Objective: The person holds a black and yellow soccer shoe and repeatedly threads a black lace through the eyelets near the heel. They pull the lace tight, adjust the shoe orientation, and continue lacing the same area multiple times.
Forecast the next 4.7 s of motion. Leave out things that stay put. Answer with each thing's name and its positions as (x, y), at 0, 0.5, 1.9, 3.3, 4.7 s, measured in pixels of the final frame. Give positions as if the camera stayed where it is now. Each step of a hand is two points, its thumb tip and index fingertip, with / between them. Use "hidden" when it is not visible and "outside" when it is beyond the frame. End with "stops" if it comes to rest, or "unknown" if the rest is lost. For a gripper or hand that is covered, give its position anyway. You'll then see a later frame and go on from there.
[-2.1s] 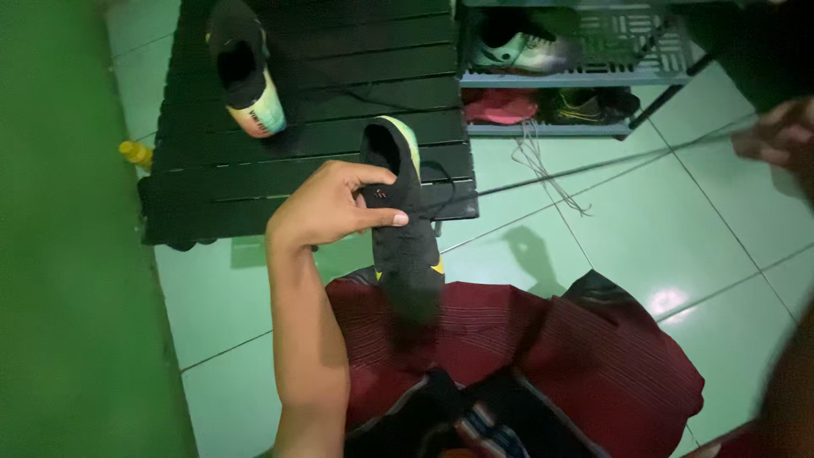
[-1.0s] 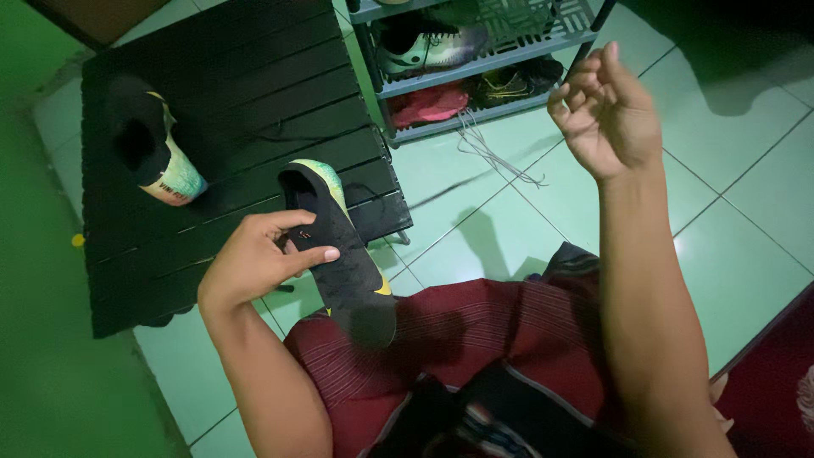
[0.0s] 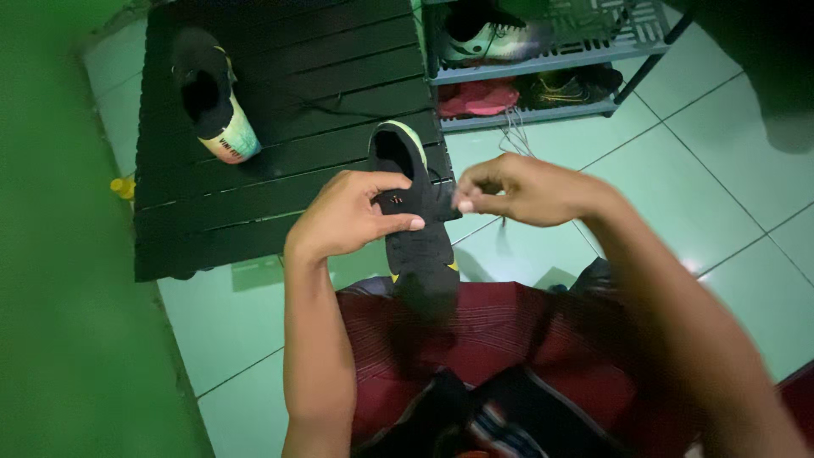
black and yellow soccer shoe: (415, 216) (407, 205) (358, 143) (404, 162) (418, 128)
black shoelace: (448, 204) (484, 147) (512, 109) (528, 146) (451, 239)
left hand: (419, 229)/(409, 188) (406, 199)/(400, 163) (356, 129)/(352, 110) (396, 154)/(384, 138) (377, 140)/(392, 144)
right hand: (461, 209)/(459, 207) (532, 116)/(540, 113) (676, 38)/(680, 49) (679, 87)/(664, 73) (470, 165)/(465, 166)

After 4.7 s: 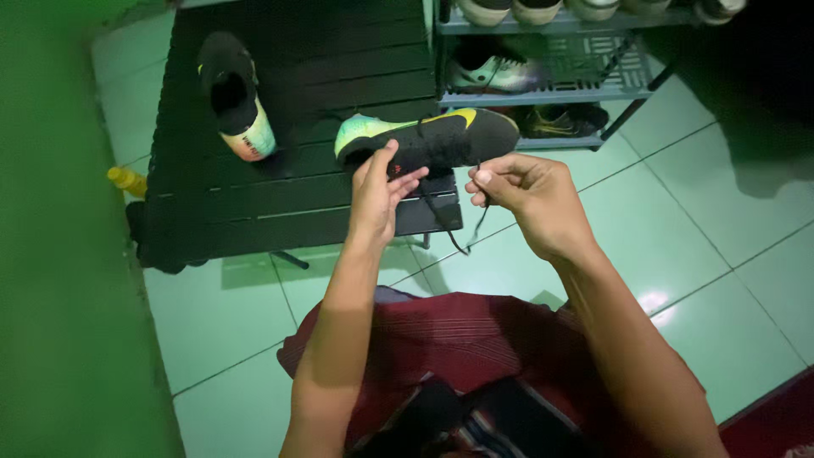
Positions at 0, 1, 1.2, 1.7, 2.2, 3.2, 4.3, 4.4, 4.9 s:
black and yellow soccer shoe: (429, 139) (435, 135) (435, 136) (440, 135) (445, 136) (449, 139) stops
black shoelace: (458, 244) (451, 216) (451, 216) (450, 219) stops
left hand: (389, 147)/(403, 153) (413, 170)/(387, 133) (410, 163)/(397, 137) (412, 162)/(411, 143) (416, 162)/(417, 143) (421, 167)/(425, 154) (424, 164)/(425, 147) (423, 163)/(425, 148) (423, 169)/(425, 154)
right hand: (481, 176)/(475, 177) (428, 167)/(431, 173) (426, 166)/(432, 172) (429, 158)/(432, 164) (433, 155)/(433, 157) (442, 155)/(441, 157) (445, 159)/(443, 156) (446, 159)/(445, 154) (444, 164)/(441, 162)

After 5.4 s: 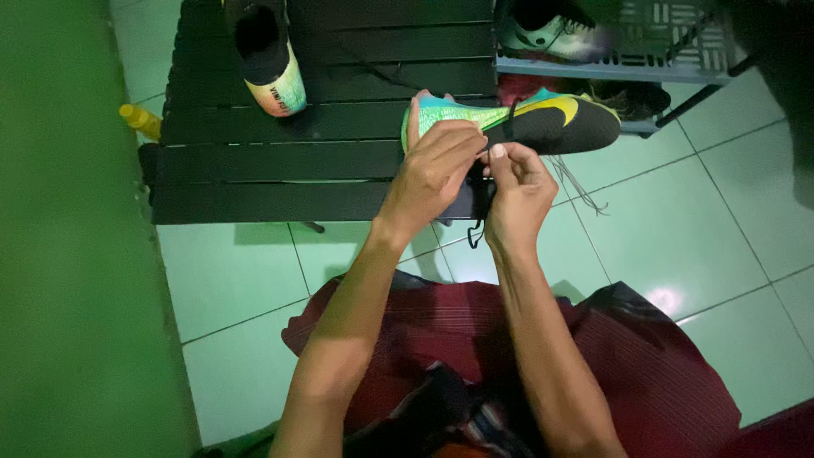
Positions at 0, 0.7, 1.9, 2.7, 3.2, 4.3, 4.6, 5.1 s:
right hand: (497, 150)/(493, 150) (504, 153)/(501, 153) (499, 147)/(499, 147) (498, 148)/(496, 147) (502, 150)/(499, 151) (508, 157)/(509, 156) stops

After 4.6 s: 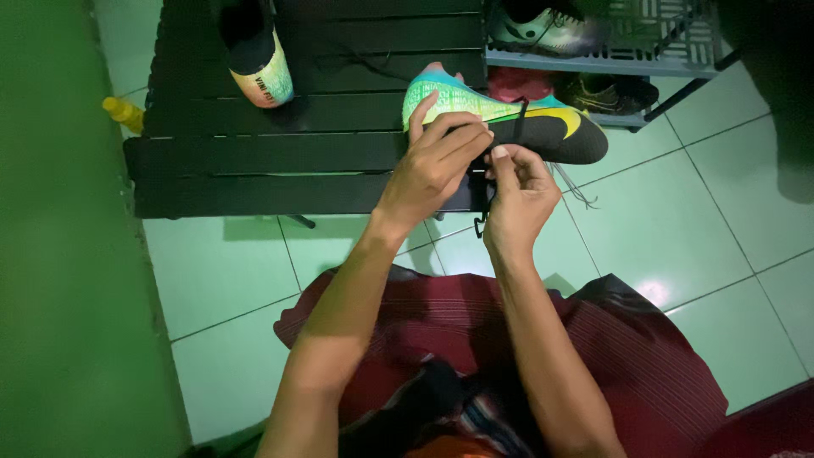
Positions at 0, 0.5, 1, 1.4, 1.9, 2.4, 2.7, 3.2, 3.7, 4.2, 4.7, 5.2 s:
left hand: (473, 154)/(487, 135) (473, 159)/(488, 142) (481, 153)/(443, 141) (481, 144)/(481, 166) (489, 155)/(490, 172) (494, 158)/(490, 168) (497, 152)/(487, 166) (486, 145)/(485, 161) (490, 150)/(495, 167) (491, 147)/(496, 153) (494, 147)/(498, 158) (494, 148)/(496, 162)
right hand: (498, 151)/(495, 151) (498, 150)/(498, 148) (509, 151)/(507, 151) (509, 161)/(507, 159) (508, 166)/(506, 165) (507, 164)/(507, 164) (508, 163)/(506, 163) (508, 157)/(503, 158) (509, 154)/(501, 155) (508, 153)/(507, 151) (509, 154)/(505, 150) (503, 163)/(505, 149)

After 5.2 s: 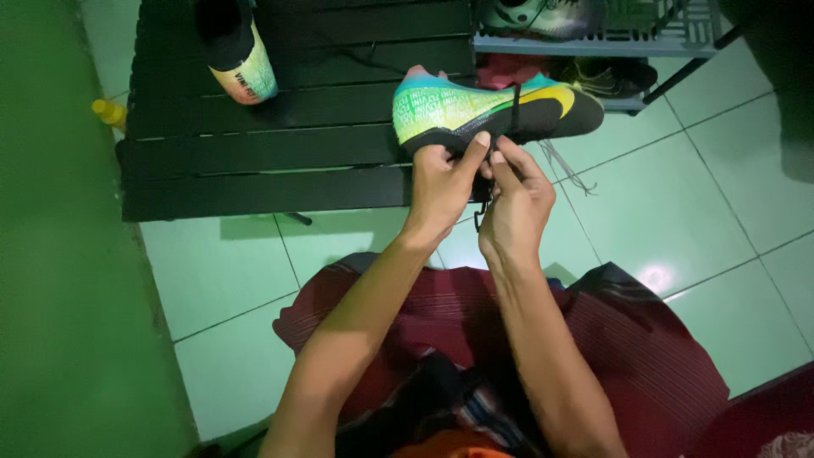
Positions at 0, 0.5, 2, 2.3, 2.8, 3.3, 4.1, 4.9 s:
black and yellow soccer shoe: (496, 112) (496, 112) (502, 113) (504, 112) (503, 111) (506, 111) (500, 107) (526, 169)
black shoelace: (483, 204) (482, 206) (486, 204) (485, 205) (485, 204) (489, 198) (490, 193) (561, 130)
left hand: (484, 140)/(487, 154) (484, 139)/(490, 155) (486, 129)/(482, 151) (484, 134)/(475, 138) (489, 137)/(492, 143) (492, 136)/(494, 141) (494, 128)/(496, 132) (525, 145)/(517, 145)
right hand: (495, 155)/(496, 140) (494, 156)/(494, 139) (511, 150)/(507, 151) (506, 149)/(503, 149) (506, 144)/(504, 144) (511, 145)/(508, 140) (517, 135)/(526, 120) (615, 92)/(617, 99)

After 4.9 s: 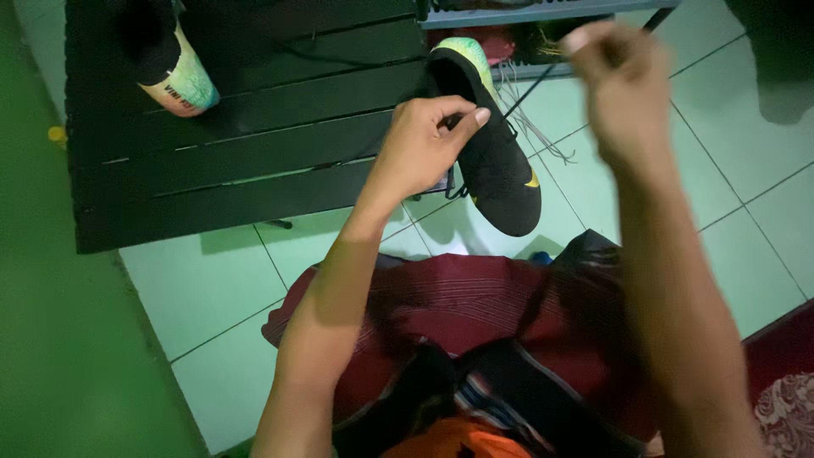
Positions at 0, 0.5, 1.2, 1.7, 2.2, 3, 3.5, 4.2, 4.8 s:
black and yellow soccer shoe: (490, 142) (488, 161) (594, 84) (572, 97) (569, 114) (570, 143) (534, 99) (506, 83) (489, 89)
black shoelace: (524, 97) (621, 96) (574, 93) (558, 109) (557, 119) (522, 178) (521, 112) (504, 83) (487, 89)
left hand: (483, 117)/(479, 118) (493, 131)/(486, 134) (478, 85)/(490, 107) (484, 157)/(502, 123) (521, 148)/(525, 128) (513, 191)/(499, 202) (491, 159)/(468, 101) (463, 153)/(448, 92) (494, 161)/(434, 103)
right hand: (573, 48)/(577, 55) (721, 44)/(718, 62) (636, 91)/(647, 82) (659, 13)/(616, 30) (654, 14)/(611, 53) (641, 28)/(597, 76) (614, 74)/(664, 6) (543, 164)/(558, 83) (515, 164)/(541, 106)

